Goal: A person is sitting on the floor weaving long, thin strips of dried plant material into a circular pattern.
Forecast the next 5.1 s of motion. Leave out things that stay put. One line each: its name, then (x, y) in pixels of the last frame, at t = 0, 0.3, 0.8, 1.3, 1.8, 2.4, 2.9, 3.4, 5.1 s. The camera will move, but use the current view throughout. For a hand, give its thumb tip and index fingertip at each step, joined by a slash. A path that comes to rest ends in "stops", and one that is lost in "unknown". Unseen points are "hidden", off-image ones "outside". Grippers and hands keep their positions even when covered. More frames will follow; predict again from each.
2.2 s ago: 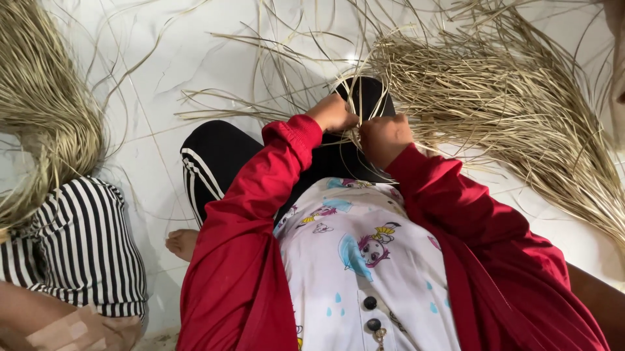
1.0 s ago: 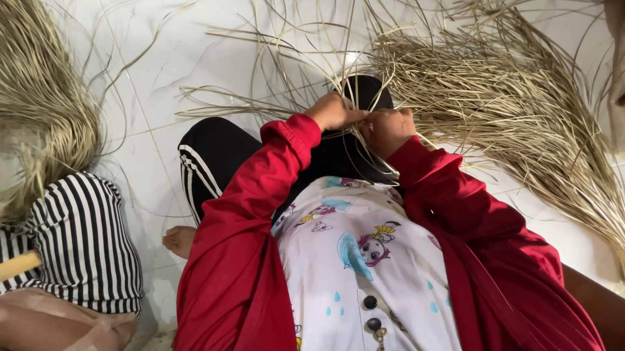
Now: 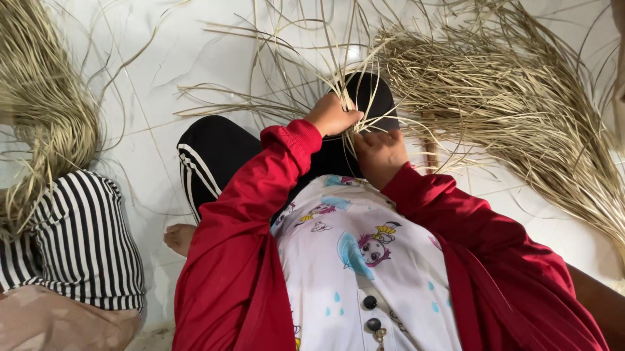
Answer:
partly woven bunch of dried plant strips: (355, 122) (355, 123) (360, 123) (360, 123) (358, 122) (352, 108) (343, 98) (340, 114) (356, 107)
left hand: (355, 116)/(350, 120) (357, 121)/(348, 124) (358, 121)/(353, 124) (360, 120)/(353, 124) (360, 120)/(356, 121) (365, 107)/(362, 104) (365, 96)/(356, 100) (322, 93)/(349, 89) outside
right hand: (359, 144)/(357, 141) (358, 152)/(353, 134) (372, 131)/(377, 124) (372, 132)/(376, 125) (377, 131)/(383, 128) (356, 132)/(377, 132) (357, 116)/(360, 126) (347, 122)/(353, 148) (369, 110)/(363, 129)

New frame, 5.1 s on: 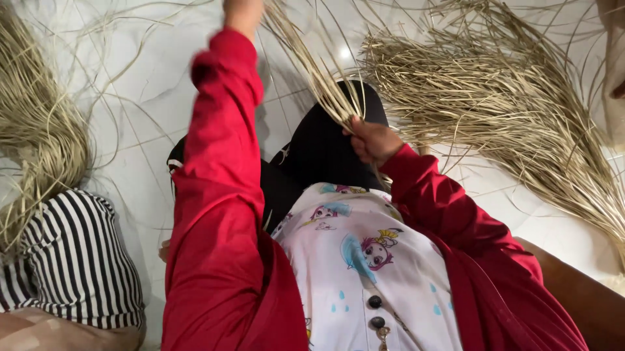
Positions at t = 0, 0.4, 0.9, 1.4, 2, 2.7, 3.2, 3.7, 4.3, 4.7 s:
partly woven bunch of dried plant strips: (343, 112) (340, 104) (343, 118) (342, 118) (342, 123) (342, 127) (334, 124) stops
left hand: outside (335, 106)/(329, 106) (334, 114)/(330, 136) (337, 118)/(335, 136) (343, 114)/(338, 127) (351, 117)/(336, 131) (338, 115)/(337, 123) (352, 126)/(343, 123) (348, 126)/(347, 130) (345, 127)/(338, 129)
right hand: (355, 114)/(351, 133) (349, 104)/(345, 122) (341, 126)/(351, 141) (341, 130)/(351, 143) (351, 124)/(348, 143) (353, 133)/(359, 131) (339, 147)/(341, 139) (353, 148)/(350, 141) (352, 112)/(351, 113) (348, 127)/(353, 124)

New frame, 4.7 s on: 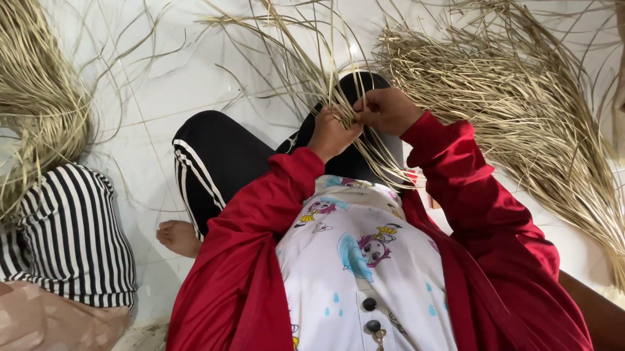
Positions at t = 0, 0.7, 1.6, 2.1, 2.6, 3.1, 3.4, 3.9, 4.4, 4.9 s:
left hand: (356, 120)/(349, 122) (362, 116)/(347, 130) (365, 116)/(344, 113) (354, 105)/(352, 128) (352, 103)/(341, 134) (344, 107)/(346, 121) (339, 107)/(350, 100) (341, 163)/(339, 164) (344, 130)/(337, 128) (354, 131)/(347, 128)
right hand: (360, 120)/(365, 118) (358, 113)/(362, 114) (363, 109)/(366, 115) (226, 195)/(222, 172) (366, 121)/(368, 119) (361, 125)/(361, 119) (356, 125)/(358, 125) (358, 121)/(363, 118) (360, 123)/(363, 120) (360, 126)/(361, 124)

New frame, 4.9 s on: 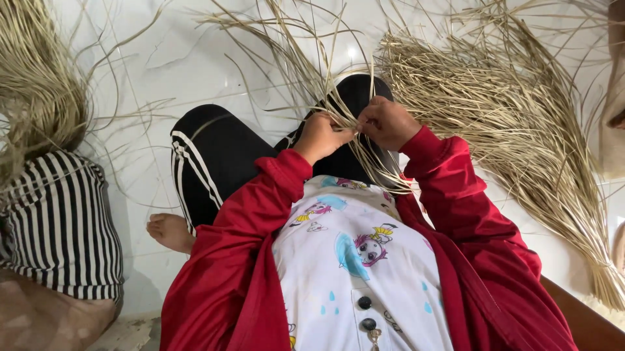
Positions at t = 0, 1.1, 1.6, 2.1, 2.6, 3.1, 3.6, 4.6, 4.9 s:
partly woven bunch of dried plant strips: (349, 122) (351, 121) (350, 121) (351, 120) (351, 120) (344, 123) (348, 123) (360, 124) (361, 124)
right hand: (361, 130)/(362, 128) (358, 129)/(359, 124) (358, 129)/(360, 125) (358, 131)/(359, 125) (356, 131)/(359, 123) (337, 120)/(332, 116) (344, 120)/(346, 121) (354, 148)/(362, 151) (352, 144)/(352, 148)

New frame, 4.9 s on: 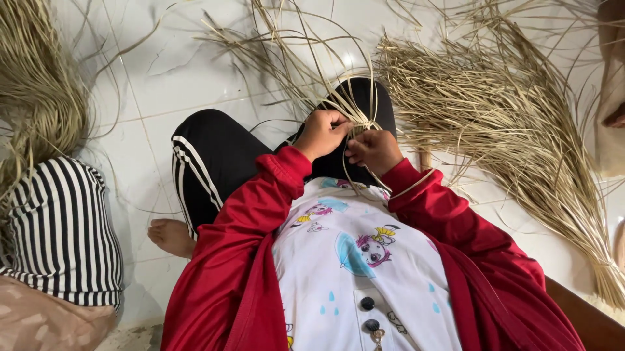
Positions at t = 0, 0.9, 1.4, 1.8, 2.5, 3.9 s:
right hand: (352, 144)/(352, 148) (359, 132)/(353, 126) (353, 150)/(350, 143) (359, 151)/(358, 146) (359, 125)/(358, 126) (356, 146)/(362, 142)

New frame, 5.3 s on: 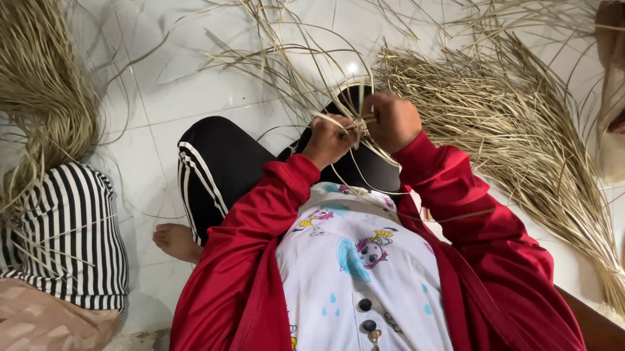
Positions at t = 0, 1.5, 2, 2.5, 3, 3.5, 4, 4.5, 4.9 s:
left hand: (358, 133)/(357, 137) (359, 129)/(349, 141) (361, 128)/(357, 124) (358, 124)/(354, 128) (358, 127)/(355, 125) (354, 125)/(355, 125) (355, 130)/(354, 130) (348, 126)/(356, 121) (361, 122)/(357, 122)
right hand: (370, 117)/(367, 111) (361, 127)/(359, 121) (356, 149)/(352, 146) (359, 136)/(367, 136) (361, 132)/(361, 135) (359, 151)/(356, 147) (364, 121)/(357, 114) (370, 132)/(365, 119) (358, 148)/(361, 152)

